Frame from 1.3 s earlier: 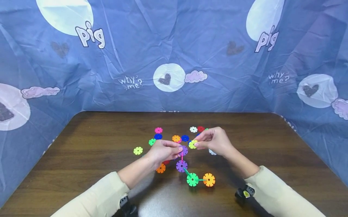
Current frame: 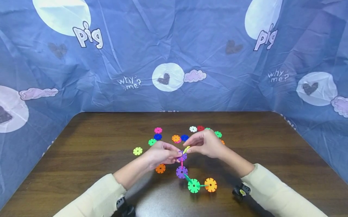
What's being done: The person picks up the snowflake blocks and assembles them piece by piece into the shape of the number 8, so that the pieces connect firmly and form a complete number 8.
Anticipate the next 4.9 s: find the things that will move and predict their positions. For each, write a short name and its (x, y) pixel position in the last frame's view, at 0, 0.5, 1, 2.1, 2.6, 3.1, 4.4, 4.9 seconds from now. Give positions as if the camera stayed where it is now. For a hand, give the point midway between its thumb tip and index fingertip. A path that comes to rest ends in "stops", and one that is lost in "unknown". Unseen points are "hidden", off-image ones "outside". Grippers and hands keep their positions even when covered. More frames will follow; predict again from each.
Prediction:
multicolored snowflake block chain: (182, 172) (179, 171) (179, 171) (177, 170) (174, 168) (171, 169) (189, 171) (194, 181)
yellow snowflake block: (186, 149) (183, 148) (181, 147) (182, 147) (182, 147) (182, 149) (183, 151) (185, 161)
white snowflake block: (213, 152) (213, 152) (213, 150) (207, 148) (192, 145) (190, 147) (185, 143) (185, 153)
left hand: (180, 152) (176, 151) (175, 150) (175, 149) (175, 148) (175, 149) (179, 153) (180, 160)
right hand: (183, 147) (205, 145) (209, 150) (203, 145) (190, 142) (188, 144) (186, 139) (185, 146)

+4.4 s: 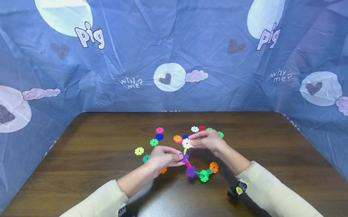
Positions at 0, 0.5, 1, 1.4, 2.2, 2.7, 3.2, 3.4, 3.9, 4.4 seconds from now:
multicolored snowflake block chain: (191, 172) (196, 181) (197, 182) (195, 183) (195, 185) (194, 185) (194, 186) (194, 186) (192, 188) (197, 187)
yellow snowflake block: (185, 151) (186, 162) (184, 165) (182, 165) (182, 166) (182, 166) (182, 166) (182, 166) (181, 167) (184, 169)
white snowflake block: (187, 143) (186, 153) (184, 155) (183, 157) (182, 158) (182, 158) (183, 158) (182, 158) (183, 158) (183, 160)
orange snowflake block: hidden (222, 143) (222, 143) (222, 143) (222, 143) (215, 147) (193, 152) (190, 152) stops
left hand: (180, 153) (181, 160) (181, 154) (180, 154) stops
right hand: (187, 139) (186, 146) (183, 148) (187, 148) (218, 141) (212, 144) (193, 150) (190, 151) (187, 152) (185, 153)

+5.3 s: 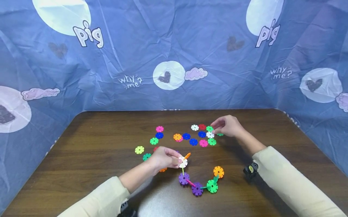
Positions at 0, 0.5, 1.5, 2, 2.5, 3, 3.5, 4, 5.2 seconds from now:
multicolored snowflake block chain: (197, 189) (197, 189) (196, 188) (195, 188) (195, 191) (203, 188) (208, 186) (209, 187) (210, 189)
yellow snowflake block: (183, 171) (183, 171) (183, 169) (183, 169) (183, 170) (186, 173) (189, 177) (189, 179) (189, 180)
white snowflake block: (183, 162) (183, 161) (182, 160) (183, 160) (183, 161) (183, 164) (184, 169) (183, 172) (184, 173)
orange snowflake block: (188, 156) (187, 155) (188, 155) (187, 154) (188, 156) (186, 157) (185, 161) (184, 164) (185, 165)
green snowflake block: (220, 134) (220, 133) (205, 141) (195, 149) (193, 151) (188, 151) (187, 155) (186, 157) (187, 157)
right hand: (209, 129) (215, 132) (202, 138) (192, 145) (190, 148) (187, 146) (186, 149) (185, 151) (205, 128)

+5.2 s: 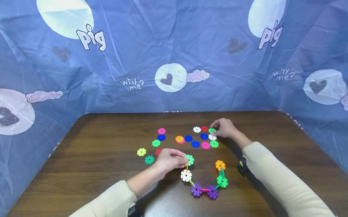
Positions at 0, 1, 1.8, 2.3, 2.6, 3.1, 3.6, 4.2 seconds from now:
orange snowflake block: (187, 168) (186, 166) (186, 165) (184, 164) (183, 162) (183, 166) (184, 170) (183, 170)
green snowflake block: (212, 131) (203, 141) (195, 152) (192, 152) (191, 150) (190, 154) (189, 158) (188, 157)
right hand: (207, 130) (201, 139) (194, 152) (191, 151) (191, 150) (189, 153) (189, 153) (211, 142)

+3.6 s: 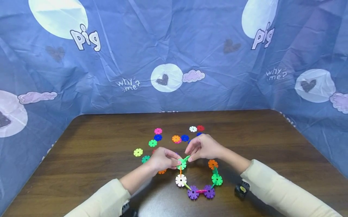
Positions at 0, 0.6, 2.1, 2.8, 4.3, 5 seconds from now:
multicolored snowflake block chain: (209, 192) (208, 192) (207, 191) (206, 191) (215, 186) (210, 196)
white snowflake block: (181, 180) (180, 179) (180, 179) (179, 180) (186, 185) (181, 188)
orange snowflake block: (181, 171) (180, 171) (179, 171) (179, 172) (183, 176) (179, 179)
green snowflake block: (182, 164) (180, 163) (180, 163) (179, 164) (181, 169) (178, 171)
green snowflake block: (186, 159) (186, 157) (185, 157) (184, 159) (184, 163) (183, 165)
green snowflake block: hidden (211, 147) (200, 149) (190, 155) (189, 157) (188, 160)
left hand: (180, 159) (179, 158) (178, 158) (178, 160) (186, 152) (185, 155)
right hand: (186, 153) (208, 142) (197, 146) (188, 151) (189, 148) (204, 138)

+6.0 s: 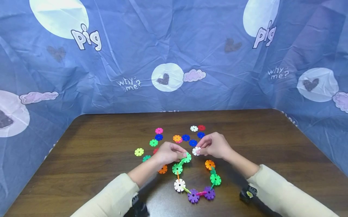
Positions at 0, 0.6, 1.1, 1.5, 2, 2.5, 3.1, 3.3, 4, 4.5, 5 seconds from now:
white snowflake block: (197, 151) (194, 155) stops
right hand: (195, 148) (192, 153) (190, 153) (188, 154) (203, 136) (201, 135) (201, 143) stops

